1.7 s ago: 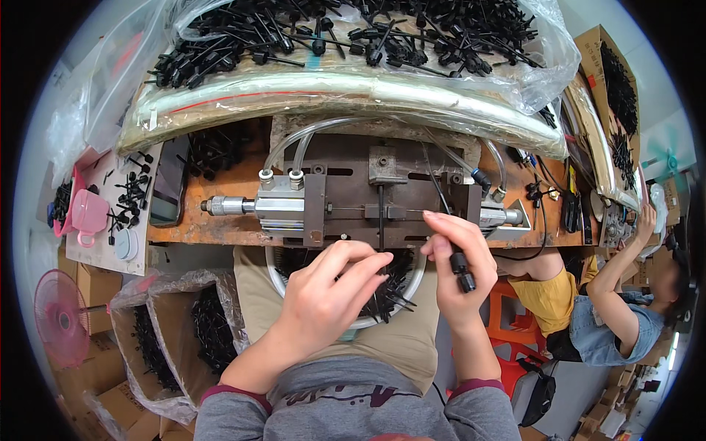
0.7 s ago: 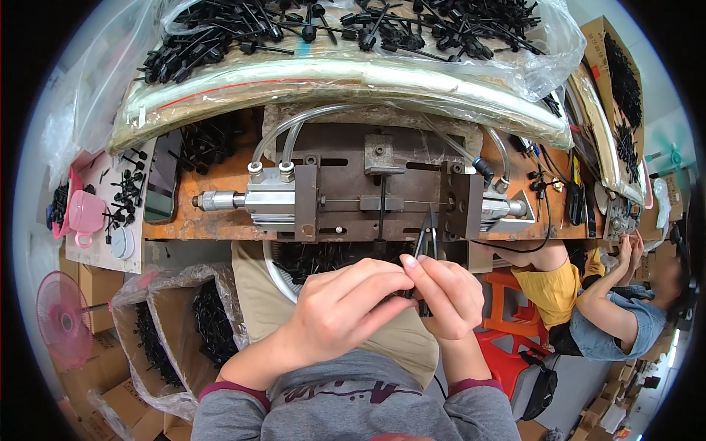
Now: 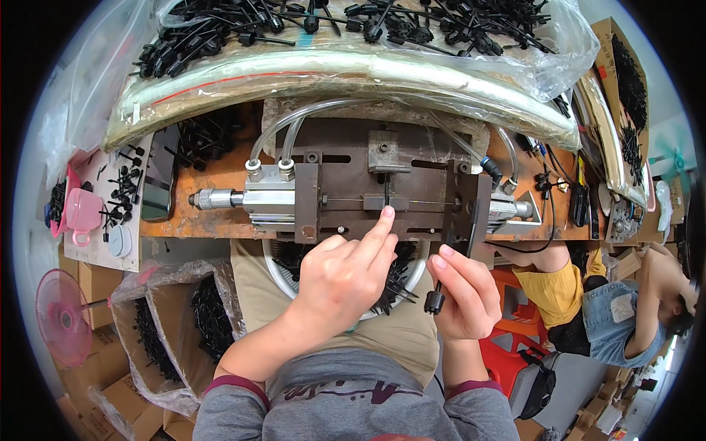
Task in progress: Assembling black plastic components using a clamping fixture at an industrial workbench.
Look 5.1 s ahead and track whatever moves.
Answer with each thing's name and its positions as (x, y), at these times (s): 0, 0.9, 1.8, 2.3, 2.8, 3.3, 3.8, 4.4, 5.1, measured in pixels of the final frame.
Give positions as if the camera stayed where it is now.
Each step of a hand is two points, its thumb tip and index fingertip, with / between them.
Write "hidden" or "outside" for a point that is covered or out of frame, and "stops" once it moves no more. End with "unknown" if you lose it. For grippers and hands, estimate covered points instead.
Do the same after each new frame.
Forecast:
black plastic stem with knob: (387, 195) (386, 196) (387, 225) hidden hidden hidden hidden hidden hidden
black plastic stem with knob: (445, 280) (501, 228) (407, 231) (387, 190) hidden hidden hidden hidden hidden
left hand: (385, 258)/(386, 239) (371, 264)/(379, 243) (369, 291)/(374, 274) (357, 318)/(360, 303) (266, 235)/(254, 222) (278, 258)/(261, 231) (281, 279)/(265, 250) (349, 330)/(361, 308) (349, 318)/(362, 301)
right hand: (429, 264)/(436, 261) (441, 256)/(459, 231) (407, 276)/(406, 258) (389, 258)/(388, 240) (365, 319)/(399, 273) (346, 286)/(375, 239) (365, 320)/(372, 279) unknown

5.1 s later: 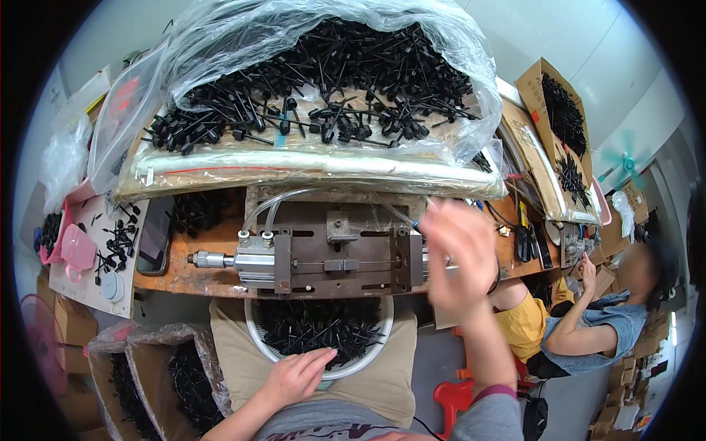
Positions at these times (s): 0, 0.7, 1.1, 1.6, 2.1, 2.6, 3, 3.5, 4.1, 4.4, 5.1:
bunch of black plastic stems: hidden (395, 120) (398, 120) (389, 123) (383, 121) (406, 90) (436, 86) (427, 227) (381, 320) (385, 323) (429, 306)
black plastic stem with knob: hidden hidden hidden hidden hidden hidden hidden hidden (349, 317) (356, 325) (344, 261)
left hand: (323, 369)/(333, 352) (322, 372)/(334, 352) (327, 374)/(340, 356) (326, 375)/(342, 354) (329, 374)/(345, 357) (329, 377)/(346, 355) (330, 376)/(347, 359) (327, 332)/(312, 286) (367, 342)/(355, 300) (367, 354)/(356, 305) (345, 315)/(346, 299)
right hand: (430, 238)/(427, 222) (395, 132)/(391, 117) (394, 147)/(402, 124) (408, 151)/(392, 121) (404, 143)/(386, 124) (392, 112)/(398, 98) (420, 73)/(419, 75) (409, 232)/(403, 209) (375, 326)/(367, 298) (374, 321)/(369, 298) (411, 304)/(417, 291)

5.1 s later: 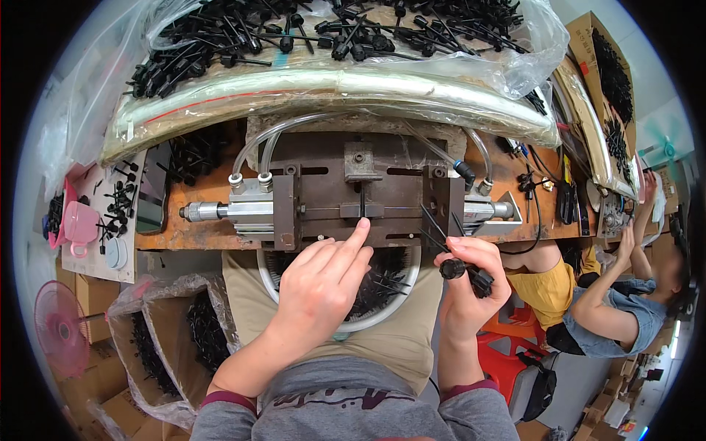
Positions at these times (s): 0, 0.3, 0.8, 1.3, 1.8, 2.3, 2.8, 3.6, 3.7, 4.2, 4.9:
bunch of black plastic stems: (463, 268) (459, 274) (460, 282) (433, 298) (439, 304) (540, 277) (578, 261) (562, 205) (537, 164) (495, 157) (451, 273)
black plastic stem with knob: hidden hidden hidden (394, 300) (390, 340) (347, 274) (351, 239) (358, 204) (355, 202) (360, 196) (365, 197)
left hand: (362, 270)/(364, 252) (360, 265)/(362, 246) (360, 263)/(361, 247) (386, 340)/(389, 290) (369, 384)/(379, 353) (349, 330)/(347, 301) (352, 291)/(357, 269) (353, 268)/(353, 253) (354, 266)/(355, 251) (360, 263)/(361, 248) (361, 263)/(363, 247)
right hand: (441, 262)/(451, 249) (433, 262)/(446, 253) (439, 270)/(453, 262) (415, 288)/(419, 278) (406, 286)/(448, 267) (516, 265)/(536, 264) (565, 245)/(580, 238) (546, 181)/(546, 163) (523, 146)/(529, 120) (510, 157)/(503, 119) (434, 250)/(449, 236)

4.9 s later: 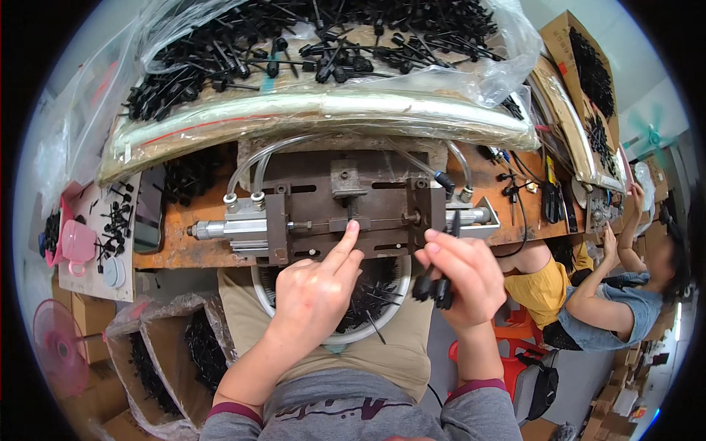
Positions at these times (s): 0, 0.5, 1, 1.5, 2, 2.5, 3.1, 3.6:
bunch of black plastic stems: (436, 278) (392, 296) (365, 310) (362, 311) (399, 294) (406, 301) (398, 311) (395, 306)
black plastic stem with knob: (351, 212) (344, 273) hidden hidden hidden hidden hidden hidden
black plastic stem with knob: hidden hidden hidden hidden (339, 264) (334, 241) (348, 219) (348, 213)
left hand: (351, 275)/(352, 260) (346, 329)/(345, 303) (342, 333)/(346, 303) (333, 329)/(338, 300) (342, 313)/(345, 292) (338, 295)/(341, 275) (351, 280)/(353, 261) (348, 272)/(348, 257)
right hand: (418, 258)/(430, 243) (394, 294)/(394, 266) (362, 310)/(363, 287) (363, 309)/(363, 284) (386, 305)/(389, 278) (393, 293)/(394, 271) (392, 299)/(387, 287) (391, 303)/(387, 286)

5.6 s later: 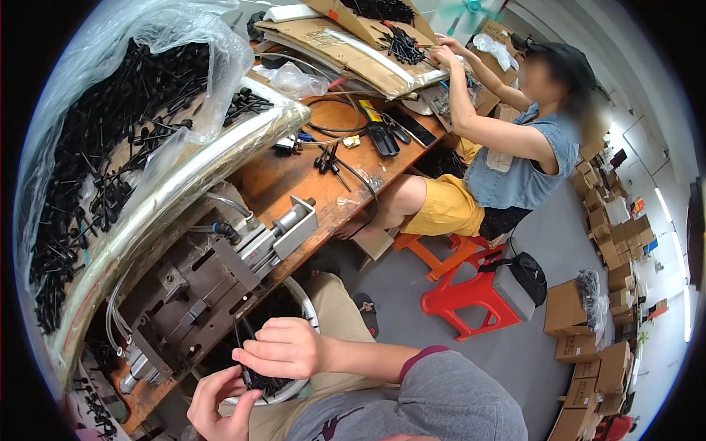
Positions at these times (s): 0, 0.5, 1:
bunch of black plastic stems: (256, 369) (281, 348) (274, 328)
black plastic stem with knob: hidden (217, 349) (196, 309)
left hand: (254, 392)/(232, 372) (240, 380)/(227, 365) (233, 352)/(220, 340)
right hand: (250, 360)/(241, 349) (254, 361)/(250, 338) (264, 365)/(261, 339)

